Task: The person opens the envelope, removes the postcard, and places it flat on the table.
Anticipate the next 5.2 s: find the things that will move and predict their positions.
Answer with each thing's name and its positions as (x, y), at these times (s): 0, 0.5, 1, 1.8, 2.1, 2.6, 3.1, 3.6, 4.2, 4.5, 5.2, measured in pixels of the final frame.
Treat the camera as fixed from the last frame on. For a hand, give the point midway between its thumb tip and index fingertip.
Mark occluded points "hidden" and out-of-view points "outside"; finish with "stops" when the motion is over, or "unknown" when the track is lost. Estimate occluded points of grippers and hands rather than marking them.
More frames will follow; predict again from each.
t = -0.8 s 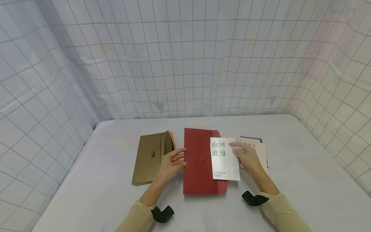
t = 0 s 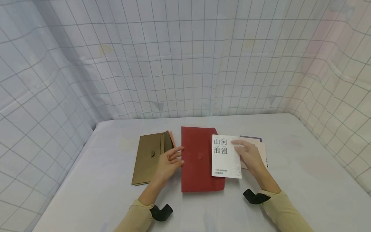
red envelope: (201, 159) (198, 157) (193, 154) (184, 148) (178, 146) (172, 144) (168, 143) (163, 142) (155, 142) (152, 144) (149, 146)
white postcard with Chinese characters: (226, 156) (228, 155) (230, 153) (234, 151) (236, 150) (239, 149) (242, 148) (243, 147) (248, 145) (251, 145) (254, 148)
left hand: (178, 155) (175, 153) (169, 149) (160, 145) (155, 143) (149, 141) (145, 140) (138, 140) (131, 140) (129, 141) (125, 143)
right hand: (228, 144) (230, 143) (233, 142) (237, 140) (239, 139) (242, 138) (245, 138) (246, 137) (251, 135) (254, 135) (255, 138)

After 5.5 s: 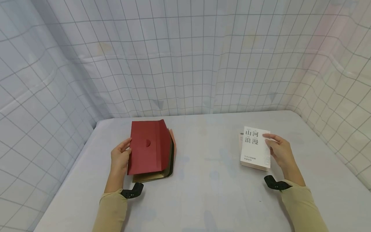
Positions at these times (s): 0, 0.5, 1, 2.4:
red envelope: (149, 146) (149, 148) (151, 150) (152, 153)
left hand: (125, 143) (126, 145) (128, 146) (132, 148)
right hand: (257, 137) (259, 138) (257, 143) (266, 140)

